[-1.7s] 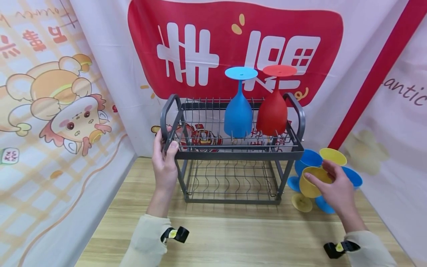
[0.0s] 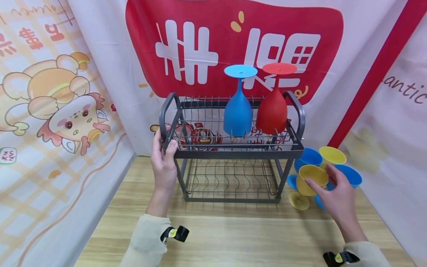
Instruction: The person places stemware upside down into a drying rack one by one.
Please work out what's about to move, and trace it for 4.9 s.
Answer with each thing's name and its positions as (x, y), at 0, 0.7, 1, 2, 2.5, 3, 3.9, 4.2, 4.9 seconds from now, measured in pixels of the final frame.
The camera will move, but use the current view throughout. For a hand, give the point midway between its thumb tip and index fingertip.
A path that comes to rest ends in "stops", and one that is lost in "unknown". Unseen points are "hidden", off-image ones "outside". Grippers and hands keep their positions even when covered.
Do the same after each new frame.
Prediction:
yellow plastic goblet: (309, 185) (308, 185) (307, 184) (318, 187) (310, 190) (287, 191) (249, 204) stops
left hand: (167, 133) (167, 132) (167, 132) (166, 133) (167, 158) (201, 185) (234, 202) stops
right hand: (314, 169) (312, 181) (305, 182) (315, 183) (306, 187) (283, 195) (245, 207) (242, 207) (245, 205)

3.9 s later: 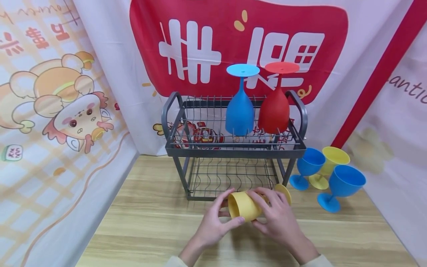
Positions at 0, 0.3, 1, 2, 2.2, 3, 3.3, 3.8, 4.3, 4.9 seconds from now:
yellow plastic goblet: (251, 204) (250, 204) (248, 203) (255, 204) (253, 205) (252, 207) (255, 207) (272, 202) (286, 194) (289, 181)
left hand: (235, 201) (236, 202) (233, 201) (236, 206) (237, 209) (239, 212) (233, 208) (177, 175) (163, 136) (169, 129)
right hand: (246, 206) (244, 206) (247, 205) (255, 203) (254, 204) (248, 208) (250, 207) (267, 203) (281, 195) (284, 184)

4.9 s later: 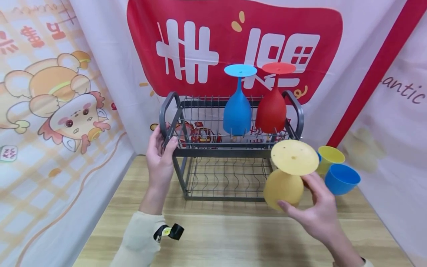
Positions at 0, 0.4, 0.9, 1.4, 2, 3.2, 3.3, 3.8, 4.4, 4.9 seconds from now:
yellow plastic goblet: (286, 180) (320, 163) (337, 116) (296, 102) (241, 100) (196, 96) (196, 98) (199, 105) stops
right hand: (281, 183) (313, 168) (329, 122) (288, 107) (236, 108) (194, 104) (194, 106) (198, 113) (201, 115) (202, 113)

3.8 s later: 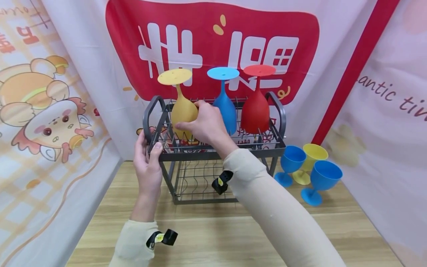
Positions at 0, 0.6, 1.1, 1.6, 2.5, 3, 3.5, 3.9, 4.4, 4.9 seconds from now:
blue plastic goblet: (322, 180) (322, 180) (322, 180) (322, 180) (322, 180) (322, 180) (319, 179) (319, 180) (320, 180) (312, 184)
right hand: (182, 116) (186, 118) (187, 115) (193, 114) (293, 130) (322, 153) (327, 167) (321, 175) (323, 176) (313, 180)

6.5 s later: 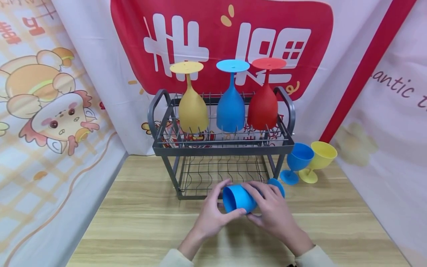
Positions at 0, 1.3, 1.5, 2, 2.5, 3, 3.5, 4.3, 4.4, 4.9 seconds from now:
blue plastic goblet: (246, 198) (239, 189) (236, 191) (238, 195) (244, 191) (242, 187) (242, 171) (249, 161) stops
left hand: (234, 193) (220, 192) (222, 196) (220, 199) (173, 187) (175, 183) stops
right hand: (240, 201) (239, 193) (239, 193) (237, 197) (241, 194) (239, 186) (239, 171) (247, 162) stops

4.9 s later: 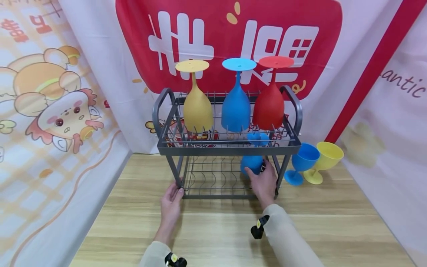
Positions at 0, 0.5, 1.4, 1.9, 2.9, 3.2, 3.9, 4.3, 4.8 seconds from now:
blue plastic goblet: (303, 162) (303, 162) (303, 162) (303, 162) (302, 161) (301, 161) (298, 164) (301, 171) (303, 186)
right hand: (253, 162) (253, 163) (262, 178) (303, 174) (303, 161) (302, 159) (298, 160) (302, 167) (300, 183)

